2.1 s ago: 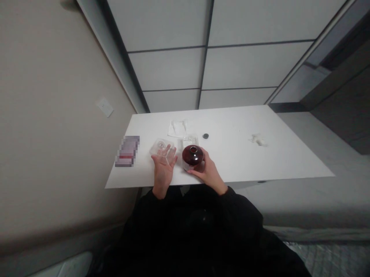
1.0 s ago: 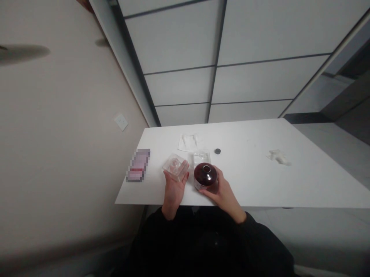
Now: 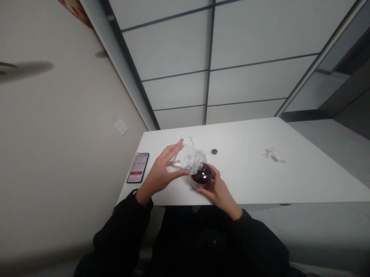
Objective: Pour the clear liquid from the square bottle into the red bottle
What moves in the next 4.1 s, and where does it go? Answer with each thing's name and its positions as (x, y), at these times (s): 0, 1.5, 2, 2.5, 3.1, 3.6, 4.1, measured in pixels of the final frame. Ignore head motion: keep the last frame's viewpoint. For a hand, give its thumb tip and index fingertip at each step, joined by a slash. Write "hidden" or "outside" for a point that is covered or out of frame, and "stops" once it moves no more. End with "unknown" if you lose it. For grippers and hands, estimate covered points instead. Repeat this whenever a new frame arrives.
clear square glass bottle: (187, 159) (206, 158) (205, 159) (182, 158) (183, 158) (190, 157) (199, 158)
left hand: (190, 173)/(183, 142) (207, 173)/(217, 144) (203, 171)/(214, 141) (185, 169)/(179, 144) (186, 173)/(179, 143) (191, 172)/(188, 141) (190, 171)/(200, 144)

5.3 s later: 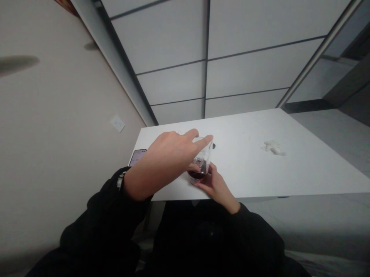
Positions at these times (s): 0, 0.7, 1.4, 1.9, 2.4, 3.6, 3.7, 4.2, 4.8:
clear square glass bottle: (201, 155) (174, 152) (178, 156) stops
clear square glass bottle: (195, 153) (195, 153) (195, 153) (195, 153) (195, 153) (207, 148) (213, 148) (217, 151) (213, 155)
left hand: (195, 165)/(209, 138) (175, 162)/(170, 148) (175, 159)/(170, 147) (170, 218)/(181, 218) (221, 255)/(239, 258) (204, 188)/(191, 161) (204, 187)/(192, 160) stops
right hand: (194, 184)/(202, 160) (195, 184)/(203, 161) (195, 185)/(203, 162) (230, 204)/(204, 193) (210, 204)/(186, 201) (208, 158)/(211, 142) (214, 160)/(221, 138) (224, 169)/(226, 140) (219, 174)/(215, 146)

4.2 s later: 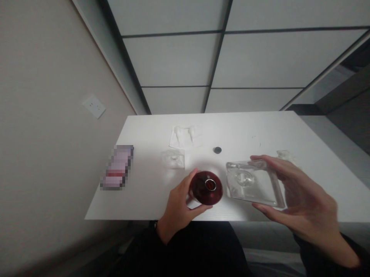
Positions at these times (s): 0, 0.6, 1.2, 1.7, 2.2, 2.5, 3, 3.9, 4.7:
clear square glass bottle: (254, 184) (247, 190) stops
right hand: (250, 200)/(262, 160) (241, 207)/(245, 169) (238, 208)/(237, 169) (238, 209)/(234, 172) (237, 210)/(230, 171) (237, 210)/(230, 171) (236, 210)/(226, 171) (239, 212)/(229, 170) (240, 207)/(229, 170)

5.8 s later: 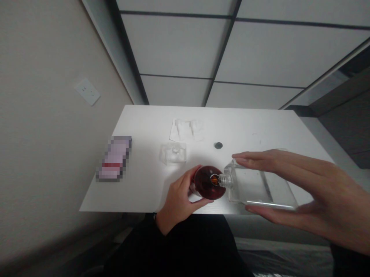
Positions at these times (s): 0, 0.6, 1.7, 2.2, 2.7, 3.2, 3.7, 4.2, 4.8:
clear square glass bottle: (261, 186) (261, 186) (261, 187) (261, 187) (260, 187) (258, 187) (252, 186) (250, 184) (241, 182)
right hand: (246, 202)/(236, 164) (247, 202)/(237, 163) (245, 202)/(232, 163) (244, 201)/(230, 164) (243, 196)/(228, 166) (242, 192)/(224, 166) (232, 191)/(221, 167) (230, 191)/(219, 170) (234, 191)/(222, 171)

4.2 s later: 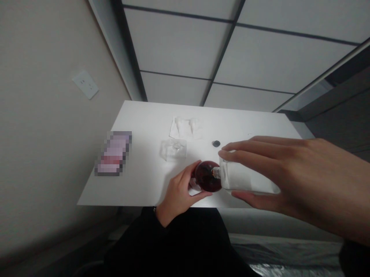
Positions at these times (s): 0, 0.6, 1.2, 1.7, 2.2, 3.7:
round dark red bottle: (208, 176) (204, 175) (202, 175) (201, 174) (201, 174) (199, 177)
clear square glass bottle: (247, 174) (239, 173) (234, 171) (230, 170) (227, 170) (226, 180)
left hand: (211, 193)/(202, 162) (209, 191)/(196, 161) (208, 189)/(196, 165) stops
right hand: (230, 180)/(219, 163) (233, 182)/(223, 163) (229, 178)/(220, 164) (232, 177)/(231, 169) (231, 180)/(230, 170) (219, 184)/(205, 166)

